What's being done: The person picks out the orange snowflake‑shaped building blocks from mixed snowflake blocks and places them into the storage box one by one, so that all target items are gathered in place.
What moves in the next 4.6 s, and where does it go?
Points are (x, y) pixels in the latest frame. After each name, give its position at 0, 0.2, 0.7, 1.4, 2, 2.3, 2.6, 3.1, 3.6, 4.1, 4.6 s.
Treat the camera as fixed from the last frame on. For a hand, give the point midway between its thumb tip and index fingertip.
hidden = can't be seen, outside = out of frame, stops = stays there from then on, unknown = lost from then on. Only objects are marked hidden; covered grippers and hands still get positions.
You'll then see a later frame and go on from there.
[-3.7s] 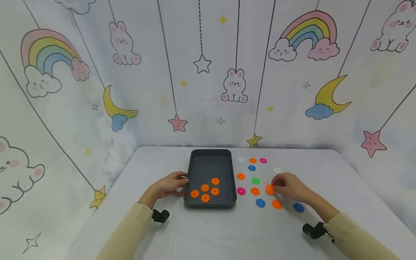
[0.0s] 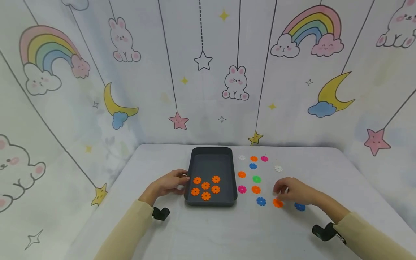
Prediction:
orange snowflake block: (278, 203) (278, 203) (278, 204) (252, 182) (221, 171) (211, 169) (209, 170) (207, 173) stops
right hand: (276, 196) (279, 201) (281, 204) (255, 182) (224, 170) (215, 169) (211, 170) (209, 173) (213, 170) (235, 165) (257, 175)

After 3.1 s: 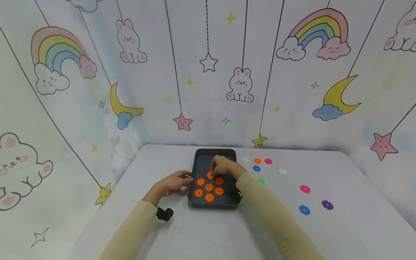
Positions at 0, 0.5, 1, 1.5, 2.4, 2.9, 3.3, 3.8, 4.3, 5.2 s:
orange snowflake block: (260, 192) (260, 192) (260, 192) (260, 192) (260, 192) (258, 192) (257, 191) (252, 179) (223, 166) (203, 171)
right hand: (213, 175) (217, 172) (238, 167) (261, 178) (263, 194) (261, 194) (260, 192) (256, 178) (226, 165) (205, 170)

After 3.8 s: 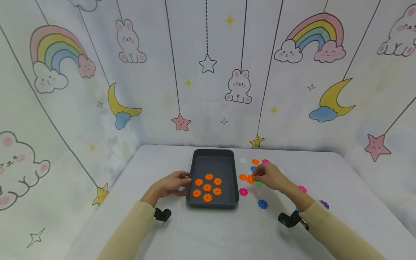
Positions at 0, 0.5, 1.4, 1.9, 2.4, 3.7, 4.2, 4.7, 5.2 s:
orange snowflake block: (250, 179) (221, 166) (201, 172) stops
orange snowflake block: (243, 177) (243, 177) (243, 177) (243, 177) (243, 177) (245, 176) (245, 174) (222, 164) (212, 165)
right hand: (254, 179) (225, 166) (203, 170) (207, 165) (231, 159) (247, 177) (248, 173) (226, 163) (216, 165)

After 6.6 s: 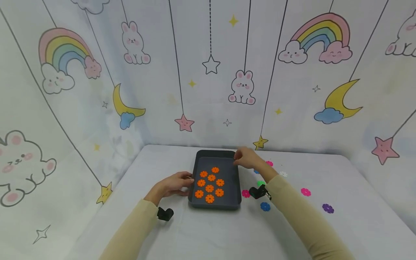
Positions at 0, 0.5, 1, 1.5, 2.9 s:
orange snowflake block: (258, 163) (258, 163) (258, 163) (258, 162) (226, 171)
right hand: (235, 161) (262, 158) (262, 164) (262, 162) (229, 169)

